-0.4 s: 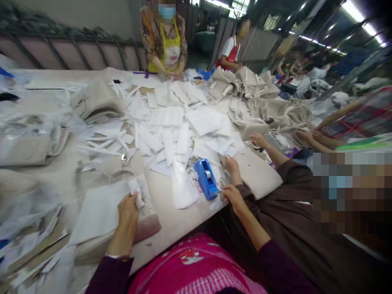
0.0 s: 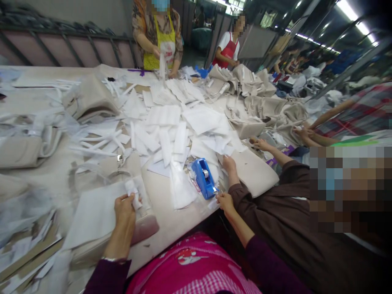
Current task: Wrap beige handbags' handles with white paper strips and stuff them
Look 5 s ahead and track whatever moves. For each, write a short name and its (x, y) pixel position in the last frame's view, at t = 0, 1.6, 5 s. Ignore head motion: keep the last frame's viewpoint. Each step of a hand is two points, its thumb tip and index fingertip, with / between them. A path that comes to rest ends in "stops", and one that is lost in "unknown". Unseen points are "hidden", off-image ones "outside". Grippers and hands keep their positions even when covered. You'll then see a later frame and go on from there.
beige handbag: (110, 212) (110, 216) (136, 204)
left hand: (135, 194)/(127, 194) (127, 193)/(128, 196) (79, 219)/(78, 220)

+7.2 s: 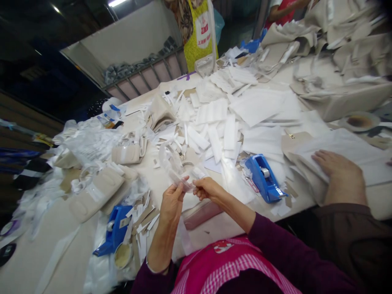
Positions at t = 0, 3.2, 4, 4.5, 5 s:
plastic-wrapped bag strap: (184, 181) hidden hidden (177, 192) (177, 187)

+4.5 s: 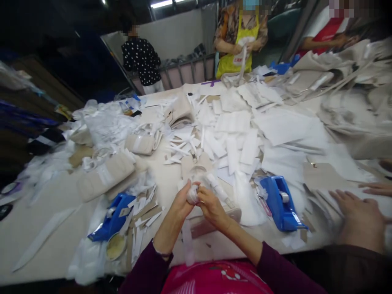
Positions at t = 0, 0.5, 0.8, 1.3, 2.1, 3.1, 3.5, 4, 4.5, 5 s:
white foam wrapping strip: (188, 243) (188, 243) (188, 243) (188, 243) (188, 243) (186, 197) (185, 199) (192, 203) (194, 203) (190, 200)
plastic-wrapped bag strap: (194, 194) (191, 189) (190, 187) (195, 186) (194, 190) (193, 195) (191, 196) (193, 200) hidden hidden
left hand: (193, 179)/(200, 185) (186, 176)/(192, 180) (191, 174)/(195, 179) (194, 176)/(197, 182) (172, 224)/(184, 212) (190, 195)/(189, 199) (186, 193)/(186, 195) (192, 198)/(191, 196) (190, 196)/(192, 196) (182, 197)/(190, 199)
right hand: (197, 203)/(198, 204) (192, 198)/(190, 194) (192, 194)/(191, 194) (194, 196)/(194, 193) (194, 195)/(196, 196) (192, 199)/(194, 199) (192, 200)/(193, 201) (194, 203)/(191, 202) (193, 194)/(197, 197) (190, 195)/(188, 194)

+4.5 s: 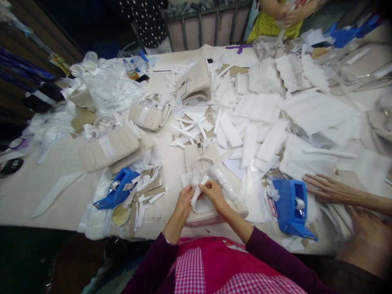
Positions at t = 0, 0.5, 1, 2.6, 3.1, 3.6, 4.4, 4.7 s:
brown cardboard strip: hidden hidden hidden (144, 195) (145, 194) (155, 183) hidden hidden
left hand: (199, 187)/(199, 185) (189, 186)/(197, 188) (197, 191)/(199, 188) unknown
right hand: (202, 184)/(205, 187) (198, 186)/(196, 184) (198, 181)/(203, 178) (155, 190)/(151, 190) (154, 191)/(152, 190) (162, 187)/(163, 185) (164, 186)/(157, 182) (164, 186)/(157, 183)

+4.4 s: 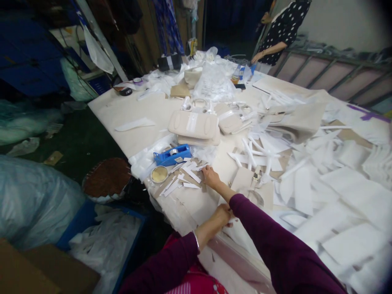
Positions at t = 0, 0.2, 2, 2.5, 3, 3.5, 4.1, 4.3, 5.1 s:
white foam wrapping strip: (233, 220) (232, 221) hidden (234, 219) (232, 209) (231, 217) (232, 213) (232, 213) (238, 209)
brown cardboard strip: hidden hidden (219, 170) (219, 170) (219, 170) (219, 170) (216, 173) (229, 174) (240, 218)
brown cardboard strip: hidden hidden hidden (229, 184) (244, 199) (219, 184) hidden hidden hidden

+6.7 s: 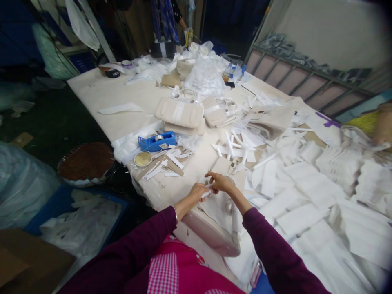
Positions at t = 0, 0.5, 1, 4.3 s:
white foam wrapping strip: (206, 192) (204, 192) (204, 192) (214, 186)
left hand: (214, 187)/(211, 193) (210, 189)/(208, 193) (207, 189)/(206, 190) (213, 190)/(213, 184)
right hand: (212, 188)/(206, 180) (209, 186)/(208, 187) (208, 189)/(204, 190) (211, 189)/(215, 193)

